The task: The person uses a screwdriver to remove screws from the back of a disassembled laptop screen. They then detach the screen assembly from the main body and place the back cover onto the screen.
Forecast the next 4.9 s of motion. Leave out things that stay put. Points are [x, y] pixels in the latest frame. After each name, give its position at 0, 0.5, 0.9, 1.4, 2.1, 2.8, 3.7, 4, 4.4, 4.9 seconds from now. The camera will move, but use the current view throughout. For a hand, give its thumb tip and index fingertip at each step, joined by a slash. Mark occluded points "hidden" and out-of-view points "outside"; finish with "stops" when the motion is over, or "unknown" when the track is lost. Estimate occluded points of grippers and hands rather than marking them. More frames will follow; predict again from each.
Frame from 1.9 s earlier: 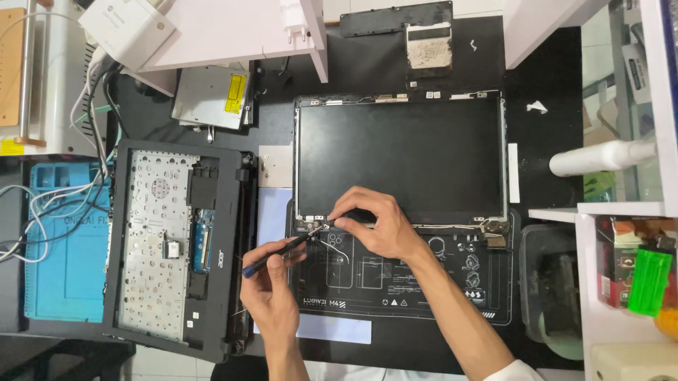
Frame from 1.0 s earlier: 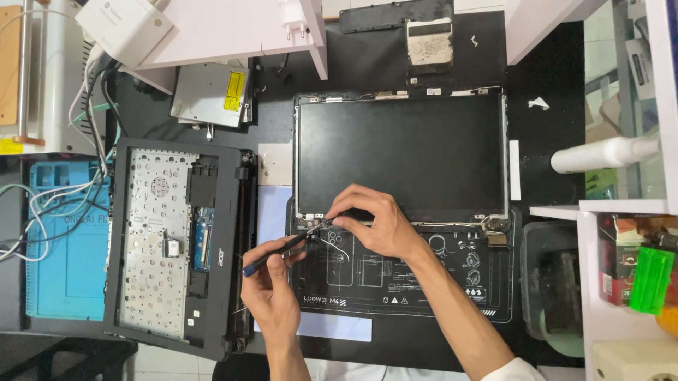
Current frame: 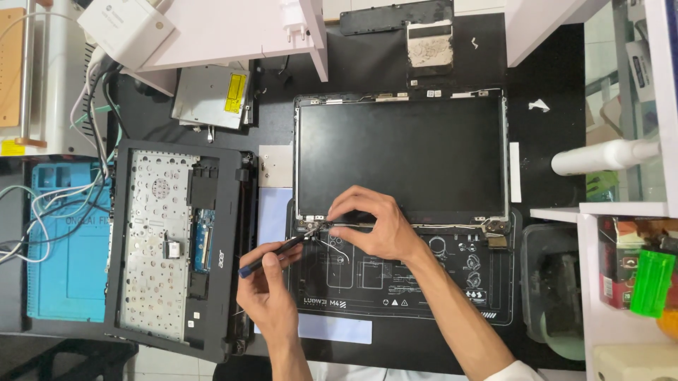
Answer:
black precision screwdriver with blue cap: [274, 253] [275, 252] [277, 251] [277, 255] [279, 264] [245, 238] [261, 261] [268, 265] stops
thin metal screwdriver bit: hidden hidden hidden hidden hidden [256, 180] [309, 203] [324, 209] [319, 209] [322, 213]
left hand: [269, 253]/[275, 244] [272, 248]/[278, 243] [272, 247]/[279, 243] [272, 248]/[280, 246] [282, 263]/[281, 256] [241, 252]/[232, 244] [245, 269]/[250, 260] [257, 268]/[262, 259] [247, 273]/[251, 263] [254, 270]/[258, 262]
right hand: [333, 233]/[333, 218] [335, 229]/[335, 222] [336, 230]/[337, 223] [335, 230]/[338, 224] [333, 229]/[328, 218] [331, 225]/[326, 202] [337, 208]/[331, 181] [338, 203]/[331, 195] stops

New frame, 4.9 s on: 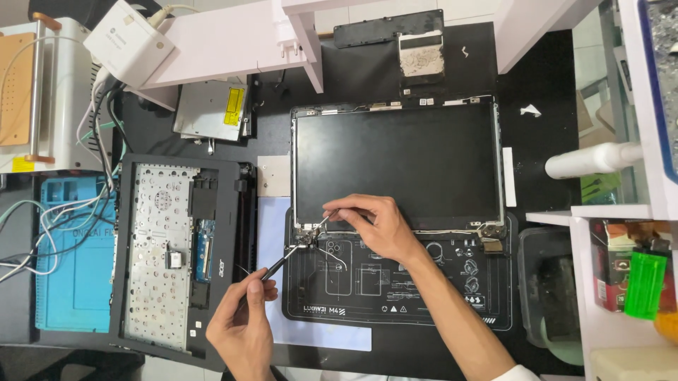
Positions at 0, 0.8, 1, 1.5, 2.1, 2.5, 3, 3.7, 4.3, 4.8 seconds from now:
black precision screwdriver with blue cap: [269, 273] [270, 272] [271, 271] [267, 269] [253, 264] [257, 260] [258, 259] [267, 267] stops
left hand: [257, 279]/[261, 271] [259, 280]/[262, 269] [262, 280]/[262, 268] [256, 276]/[257, 265] [243, 273]/[240, 263] [248, 272]/[246, 262] [247, 270]/[245, 260] [255, 279]/[253, 266] stops
right hand: [341, 212]/[327, 207] [347, 213]/[333, 211] [348, 215]/[333, 212] [343, 215]/[331, 187] [343, 211]/[333, 193] [343, 211]/[332, 194] [341, 213]/[331, 196] [332, 223]/[325, 216] stops

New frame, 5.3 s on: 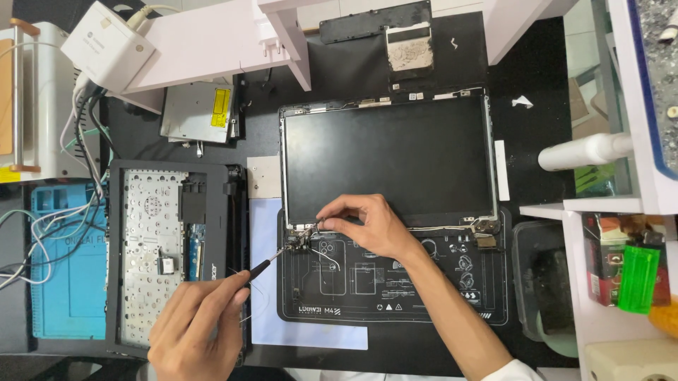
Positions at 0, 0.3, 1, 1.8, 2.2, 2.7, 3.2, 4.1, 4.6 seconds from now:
black precision screwdriver with blue cap: [255, 271] [255, 271] [256, 271] [256, 272] [258, 272] [258, 271] [259, 271] [237, 267] [247, 259]
left hand: [242, 286]/[241, 274] [241, 284]/[239, 274] [242, 285]/[240, 274] [242, 285]/[238, 274] [243, 286]/[242, 274] [246, 286]/[242, 273] [248, 286]/[244, 271] [225, 283]/[223, 268] [237, 273]/[236, 260]

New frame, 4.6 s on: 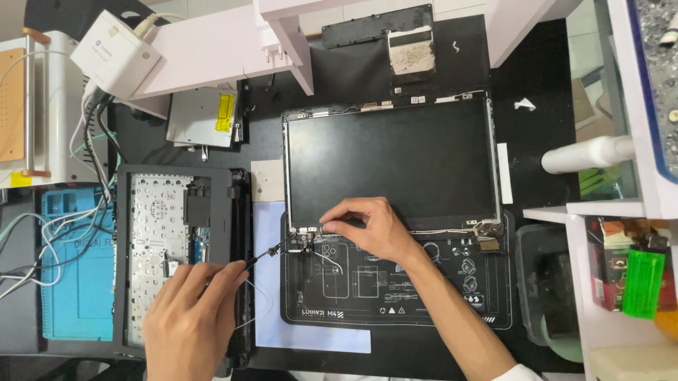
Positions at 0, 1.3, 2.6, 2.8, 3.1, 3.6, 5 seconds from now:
black precision screwdriver with blue cap: [249, 264] [269, 250] [280, 241] [280, 241] [283, 240] [258, 250] [264, 246]
left hand: [239, 278]/[238, 265] [266, 266]/[246, 265] [255, 279]/[260, 252] [251, 277]/[256, 250] [275, 264]/[257, 247] [246, 260]/[236, 252] [245, 270]/[246, 242]

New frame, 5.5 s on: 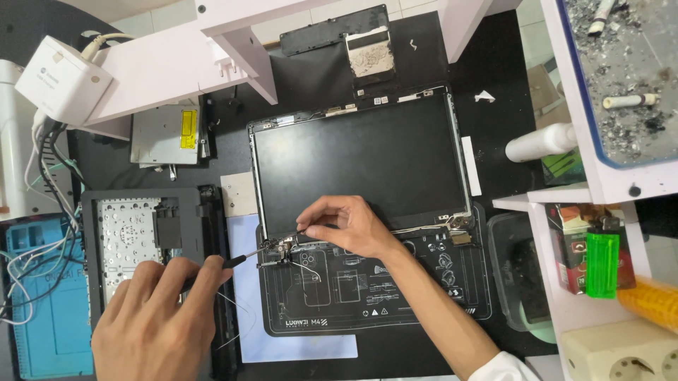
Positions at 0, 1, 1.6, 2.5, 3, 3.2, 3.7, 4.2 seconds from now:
left hand: [213, 286]/[212, 262] [213, 289]/[216, 262] [224, 286]/[220, 263] [395, 267]/[407, 238] [446, 247]/[453, 233] [450, 249]/[456, 236] [467, 254]/[463, 244] [494, 247]/[487, 237]
right hand: [308, 232]/[302, 223] [308, 234]/[299, 225] [308, 236]/[297, 224] [304, 224]/[292, 211] stops

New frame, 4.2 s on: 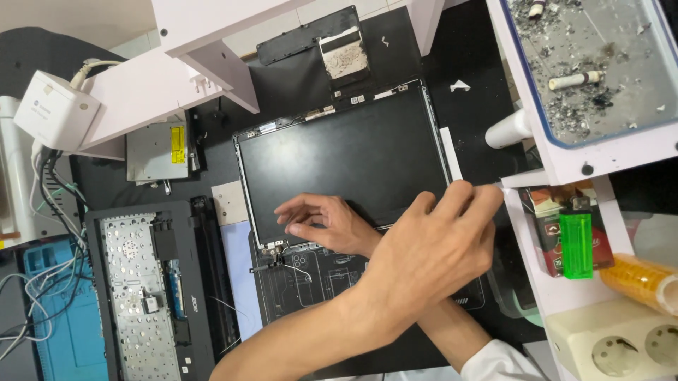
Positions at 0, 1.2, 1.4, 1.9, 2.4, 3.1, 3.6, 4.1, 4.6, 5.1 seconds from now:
black precision screwdriver with blue cap: hidden hidden hidden hidden hidden hidden hidden [377, 171] [301, 175] [301, 182]
thin metal screwdriver bit: hidden hidden hidden hidden hidden hidden hidden [423, 170] [355, 145] [357, 153]
left hand: [469, 234]/[462, 225] [476, 234]/[472, 220] [449, 232]/[436, 223] [475, 234]/[468, 223] [480, 243]/[480, 225] [475, 240]/[471, 231] [484, 238]/[481, 226] [370, 174]/[359, 173] [288, 175]/[295, 182] [288, 179]/[295, 186]
right hand: [291, 232]/[279, 215] [292, 229]/[279, 213] [291, 229]/[278, 213] [293, 231]/[280, 215] [291, 231]/[279, 216] [294, 229]/[281, 214] [297, 228]/[283, 212] [304, 209]/[305, 187] [340, 173]/[337, 156] [338, 176]/[340, 160]

